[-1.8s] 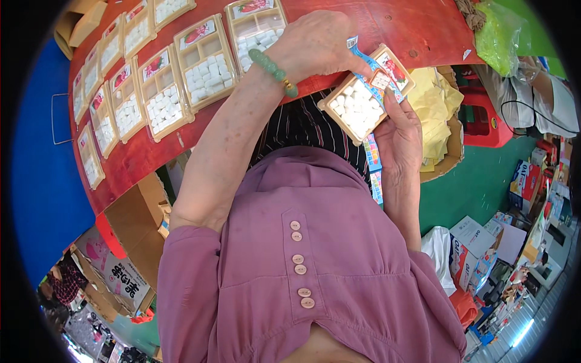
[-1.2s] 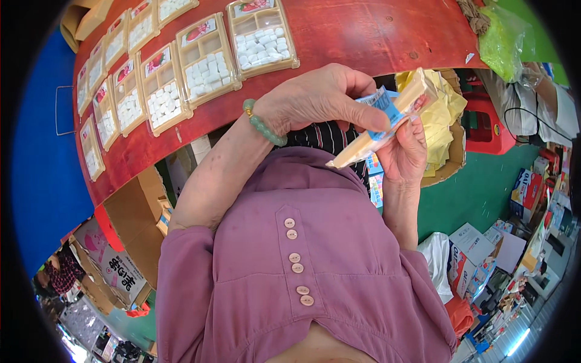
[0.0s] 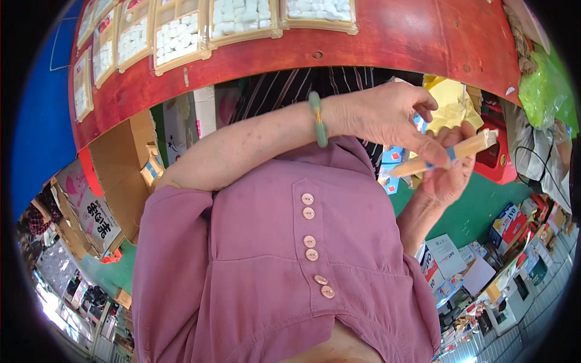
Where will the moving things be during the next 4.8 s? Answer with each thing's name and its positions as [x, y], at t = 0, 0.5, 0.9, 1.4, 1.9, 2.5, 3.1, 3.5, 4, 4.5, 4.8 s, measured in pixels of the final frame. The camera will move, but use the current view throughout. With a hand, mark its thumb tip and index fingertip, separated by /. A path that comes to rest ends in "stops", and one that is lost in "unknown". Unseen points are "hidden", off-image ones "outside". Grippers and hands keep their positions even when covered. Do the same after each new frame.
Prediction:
candy tray with blue label band: [445, 155] [404, 128] [413, 114] [134, 170] [153, 151] [153, 151] [153, 151] [153, 151] [153, 151] hidden hidden
yellow sticker backing sheet: hidden hidden hidden hidden hidden [307, 90] [272, 97] [262, 97] [261, 99] [272, 107] [273, 110]
blue label strip: hidden hidden hidden hidden hidden hidden [274, 77] [262, 80] [262, 83] [274, 81] [276, 89]
left hand: [429, 164]/[434, 116] [404, 122]/[401, 117] [382, 132]/[371, 112] [130, 177]/[124, 174] [139, 156]/[129, 153] [297, 101]/[291, 95] [248, 78]/[254, 71] [248, 94]/[251, 87] [246, 98]/[247, 94] [260, 107]/[262, 103] [258, 109]/[265, 105]
right hand: [453, 157]/[460, 120] [416, 136]/[418, 120] [413, 141]/[407, 122] [319, 72]/[323, 51] [324, 50]/[318, 37] [321, 123]/[316, 117] [293, 113]/[291, 93] [284, 98]/[281, 65] [273, 98]/[271, 77] [273, 106]/[269, 92] [272, 112]/[270, 101]

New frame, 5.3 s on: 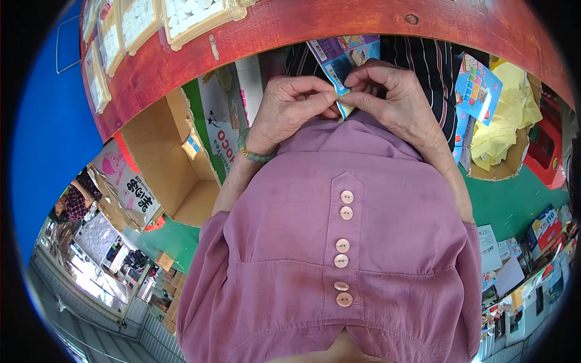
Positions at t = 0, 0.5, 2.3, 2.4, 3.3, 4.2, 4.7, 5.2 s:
yellow sticker backing sheet: [345, 91] [352, 96] [348, 88] [344, 83] [343, 68] [373, 61] stops
blue label strip: [354, 62] [359, 67] [362, 61] [365, 63] [528, 98] [488, 110] [459, 97] [445, 28]
purple label strip: [345, 44] [342, 47] [345, 46] [340, 45] [316, 49] [380, 39] [380, 39] hidden
left hand: [329, 94]/[337, 96] [340, 104]/[345, 104] [338, 86]/[339, 97] [330, 85]/[332, 97] [304, 68]/[296, 84] [451, 120]/[434, 123] [388, 114]/[375, 122] [338, 31]/[321, 44]
right hand: [348, 97]/[348, 86] [360, 103]/[355, 94] [358, 84]/[356, 81] [386, 70]/[379, 69] [553, 135]/[549, 128] [431, 137]/[439, 139] [524, 105]/[533, 90] [524, 63]/[523, 61]

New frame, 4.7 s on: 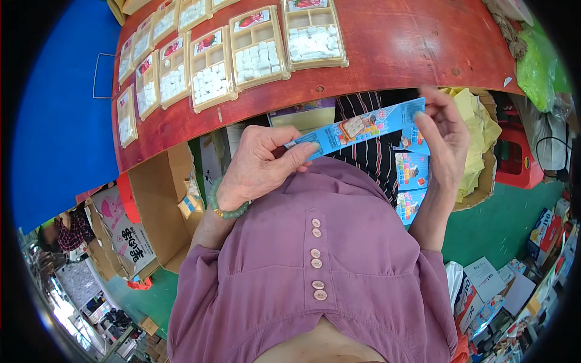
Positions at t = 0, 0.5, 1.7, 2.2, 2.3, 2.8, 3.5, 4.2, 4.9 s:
beige tray of white candies: [313, 32] [313, 32] [325, 36] [363, 44] stops
blue label strip: [359, 126] [334, 88] [289, 39] [350, 27] [355, 26] [361, 31] [360, 30] [363, 36] [365, 37]
left hand: [312, 146]/[309, 155] [280, 106]/[275, 114] [253, 37]/[264, 34] [315, 32]/[307, 41] [324, 28]/[314, 38] [328, 31]/[320, 39] [330, 29]/[324, 35] [329, 33]/[316, 41] [348, 39]/[319, 41]
right hand: [420, 112]/[426, 97] [397, 82]/[396, 81] [350, 28]/[351, 25] [408, 30]/[405, 29] [405, 32]/[404, 31] [400, 35]/[402, 38] [402, 34]/[404, 38] [395, 37]/[403, 41] [396, 38]/[405, 40]

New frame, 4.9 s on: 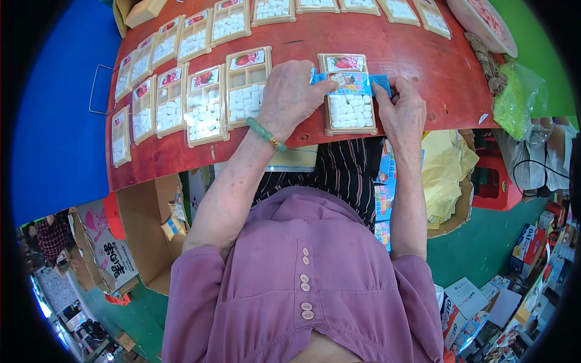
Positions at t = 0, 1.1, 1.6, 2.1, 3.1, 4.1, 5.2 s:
beige tray of white candies: [348, 93] [377, 139] [378, 141] [383, 149] [359, 157] [382, 181] [396, 241]
blue label strip: [350, 83] [385, 129] [387, 131] [389, 138] [363, 155] [358, 186] [366, 234]
left hand: [334, 86]/[307, 86] [375, 120]/[354, 104] [377, 123]/[353, 105] [374, 135]/[361, 127] [352, 146]/[341, 137] [353, 182]/[356, 168] [358, 235]/[392, 169]
right hand: [378, 85]/[387, 86] [401, 156]/[396, 144] [404, 155]/[395, 139] [410, 165]/[401, 141] [387, 165]/[384, 157] [398, 191]/[395, 173] [374, 220]/[359, 207]

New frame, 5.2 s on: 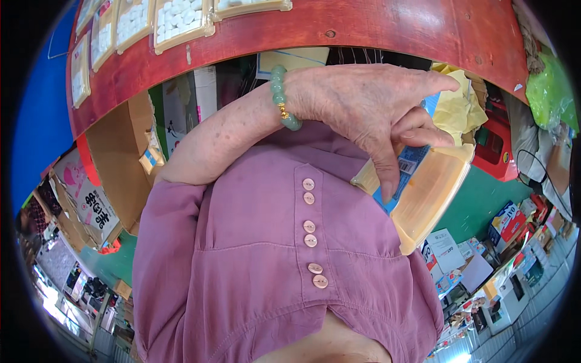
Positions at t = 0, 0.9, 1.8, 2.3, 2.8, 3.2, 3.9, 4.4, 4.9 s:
beige tray of white candies: [422, 191] [416, 86] [129, 140] [137, 122] stops
beige tray of white candies: [252, 4] [252, 4] outside outside [415, 7] [420, 28] stops
yellow sticker backing sheet: [292, 61] [292, 61] [292, 61] [292, 61] [302, 69] [295, 77] [291, 81] [294, 85] [298, 89]
purple label strip: hidden hidden hidden hidden hidden [294, 53] [295, 59] [298, 60] [306, 61]
left hand: [388, 178]/[440, 102] [353, 126]/[345, 103] [130, 146]/[110, 137] [248, 91]/[239, 74] [288, 75]/[289, 67] [286, 86]/[287, 82] [268, 73]/[272, 72] [281, 86]/[282, 84] [286, 90]/[287, 86]
right hand: [417, 164]/[395, 141] [389, 122]/[393, 89] [221, 14]/outside [310, 11]/outside [397, 40]/outside [326, 103]/[329, 74] [303, 85]/[302, 65] [299, 79]/[294, 69] [304, 88]/[301, 79]

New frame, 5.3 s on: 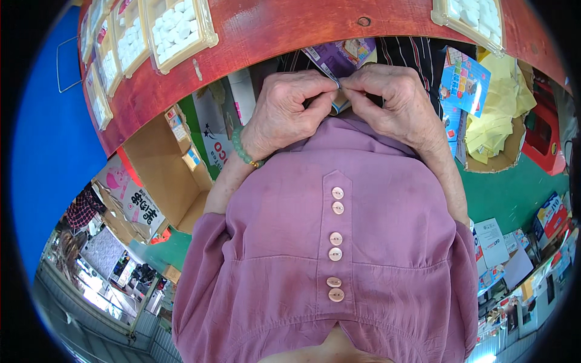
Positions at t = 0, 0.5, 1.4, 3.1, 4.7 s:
yellow sticker backing sheet: [341, 93] [342, 95] [338, 94] [330, 63] [330, 63]
purple label strip: [345, 54] [343, 53] [335, 50] [388, 80] outside
left hand: [329, 94]/[333, 89] [332, 95]/[335, 90] [329, 82]/[331, 91] [359, 93]/[351, 113] outside
right hand: [355, 94]/[348, 84] [353, 94]/[343, 81] [334, 78]/[335, 74] [380, 118]/[405, 94] unknown

